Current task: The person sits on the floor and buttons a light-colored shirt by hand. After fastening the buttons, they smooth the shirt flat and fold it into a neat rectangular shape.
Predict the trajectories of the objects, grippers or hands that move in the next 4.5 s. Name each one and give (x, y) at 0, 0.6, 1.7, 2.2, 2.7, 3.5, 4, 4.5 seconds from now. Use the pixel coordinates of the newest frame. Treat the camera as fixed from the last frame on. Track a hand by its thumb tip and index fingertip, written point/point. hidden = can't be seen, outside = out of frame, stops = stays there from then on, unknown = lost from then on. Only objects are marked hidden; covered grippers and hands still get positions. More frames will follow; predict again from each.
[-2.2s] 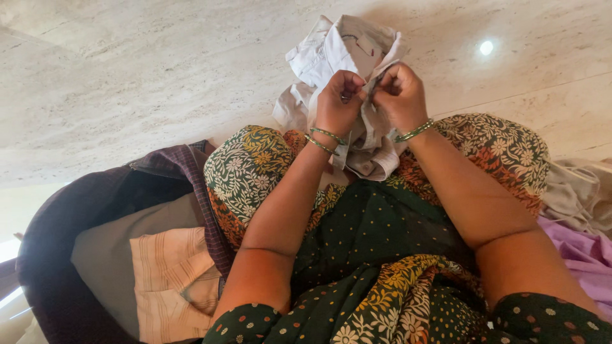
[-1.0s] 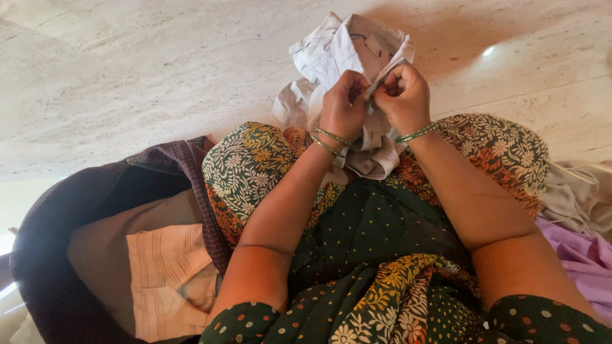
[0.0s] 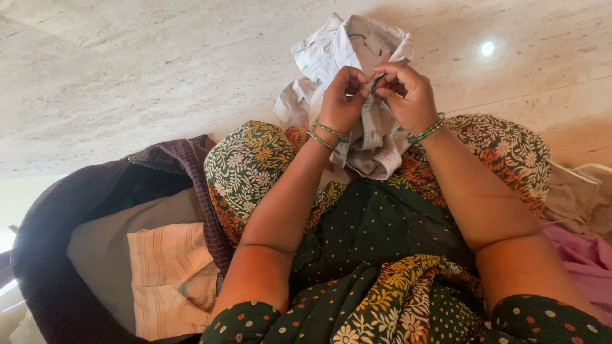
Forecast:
light grey button-up shirt: (354, 88) (353, 88) (354, 88) (355, 90) (356, 86) (348, 92) (355, 105) (352, 101)
left hand: (367, 92)/(363, 81) (365, 93)/(363, 83) (368, 94)/(362, 85) (370, 86)/(366, 80) (336, 67)/(319, 60) (360, 90)/(338, 74) (363, 97)/(337, 77) (361, 99)/(335, 76)
right hand: (377, 90)/(377, 71) (375, 90)/(378, 85) (376, 88)/(374, 84) (381, 87)/(384, 81) (418, 54)/(422, 41) (371, 97)/(380, 77) (378, 93)/(372, 79) (370, 113)/(373, 92)

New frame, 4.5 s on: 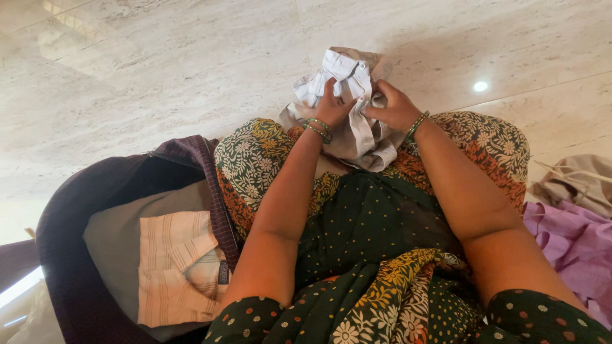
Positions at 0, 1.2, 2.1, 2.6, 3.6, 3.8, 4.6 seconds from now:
light grey button-up shirt: (348, 103) (362, 91) (393, 53) (356, 59) (364, 51) (365, 51) (360, 47)
left hand: (357, 102)/(332, 80) (325, 77)/(314, 63) (276, 47)/(261, 18) (318, 48)/(297, 24) (342, 116)/(335, 100) (343, 120)/(342, 92) (316, 68)/(301, 50)
right hand: (365, 113)/(367, 94) (417, 70)/(413, 64) (500, 14)/(499, 2) unknown

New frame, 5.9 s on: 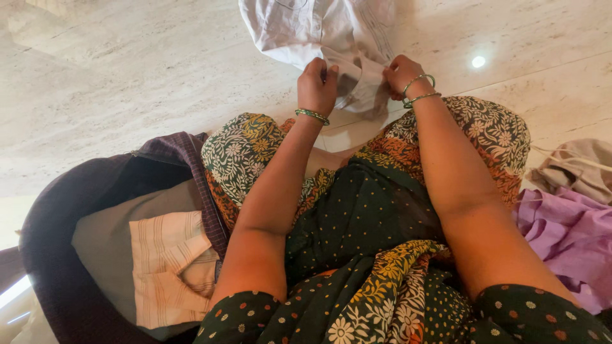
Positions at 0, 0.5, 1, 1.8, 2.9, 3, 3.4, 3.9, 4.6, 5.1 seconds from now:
light grey button-up shirt: (335, 40) (339, 42) (359, 54) (340, 63) (339, 62) (339, 62) (343, 62) (347, 65) (340, 63) (341, 64)
left hand: (335, 66)/(324, 75) (308, 51)/(304, 62) (280, 57)/(274, 65) (352, 99)/(352, 89) (341, 93)/(348, 77) (354, 99)/(358, 78) (365, 99)/(369, 80) (388, 128)/(379, 119) (357, 87)/(355, 84) (357, 91)/(355, 88)
right hand: (384, 70)/(391, 68) (412, 41)/(411, 56) (479, 43)/(484, 29) (392, 86)/(386, 84) (370, 97)/(362, 80) (369, 88)/(362, 86) (391, 72)/(379, 79) (393, 69)/(386, 74) (371, 96)/(368, 84) (374, 90)/(371, 77)

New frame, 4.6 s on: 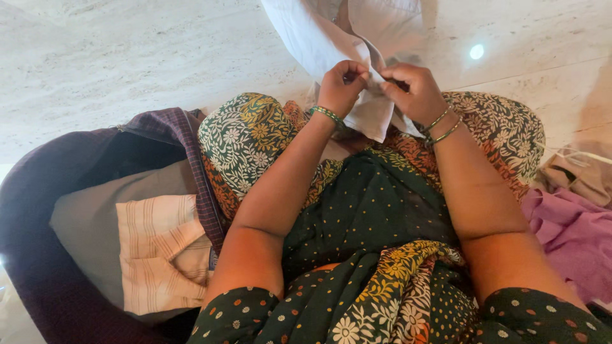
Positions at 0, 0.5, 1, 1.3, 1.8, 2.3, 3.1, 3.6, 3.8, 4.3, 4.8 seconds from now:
light grey button-up shirt: (352, 48) (352, 49) (352, 54) (348, 49) (341, 34) (343, 25) stops
left hand: (367, 76)/(365, 72) (367, 79)/(365, 76) (365, 79)/(363, 75) (366, 80)/(365, 77) (369, 83)/(366, 79) (366, 87)/(364, 84) (367, 89)/(364, 85) (366, 87)/(364, 83) (366, 86)/(364, 83) (363, 85)/(362, 82) (369, 88)/(361, 90)
right hand: (383, 87)/(381, 74) (385, 80)/(383, 65) (411, 76)/(407, 47) (397, 64)/(397, 63) (385, 74)/(388, 69) (374, 88)/(373, 85) (376, 85)/(372, 81) (374, 84)/(371, 84) (374, 82)/(373, 80) (379, 82)/(373, 70) (371, 90)/(369, 77)

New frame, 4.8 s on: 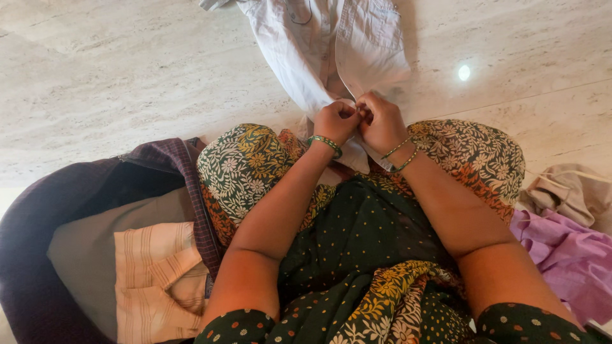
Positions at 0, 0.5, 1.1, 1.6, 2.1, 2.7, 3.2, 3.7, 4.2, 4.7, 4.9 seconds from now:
left hand: (360, 113)/(352, 114) (352, 113)/(347, 116) (353, 113)/(345, 117) (360, 116)/(350, 105) (363, 124)/(353, 111) (364, 127)/(357, 123) (346, 111)/(341, 109) (341, 114)/(339, 112) (343, 114)/(339, 114) (337, 112)/(336, 113) (343, 100)/(339, 99)
right hand: (361, 116)/(359, 104) (360, 119)/(355, 109) (361, 117)/(359, 109) (367, 113)/(370, 109) (371, 99)/(375, 95) (352, 115)/(358, 97) (349, 126)/(354, 111) (345, 126)/(343, 103) (348, 127)/(344, 107) (346, 120)/(348, 117) (349, 101)/(357, 98)

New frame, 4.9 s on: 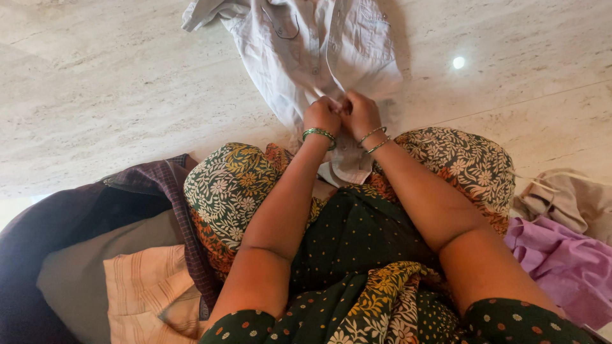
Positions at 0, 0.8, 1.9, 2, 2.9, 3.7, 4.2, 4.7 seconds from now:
light grey button-up shirt: (320, 67) (331, 60) (330, 63) (330, 63) (328, 65) (334, 65) stops
left hand: (335, 110)/(331, 109) (356, 89)/(353, 87) (353, 97)/(355, 95) (356, 96)/(355, 96) (352, 103)/(347, 99) (372, 127)/(364, 121) (357, 103)/(356, 94) (355, 122)/(335, 106)
right hand: (340, 110)/(348, 108) (377, 87)/(384, 75) (368, 101)/(368, 92) (362, 102)/(366, 91) (363, 101)/(364, 97) (362, 92)/(370, 85) (369, 93)/(372, 84) (369, 94)/(370, 88)

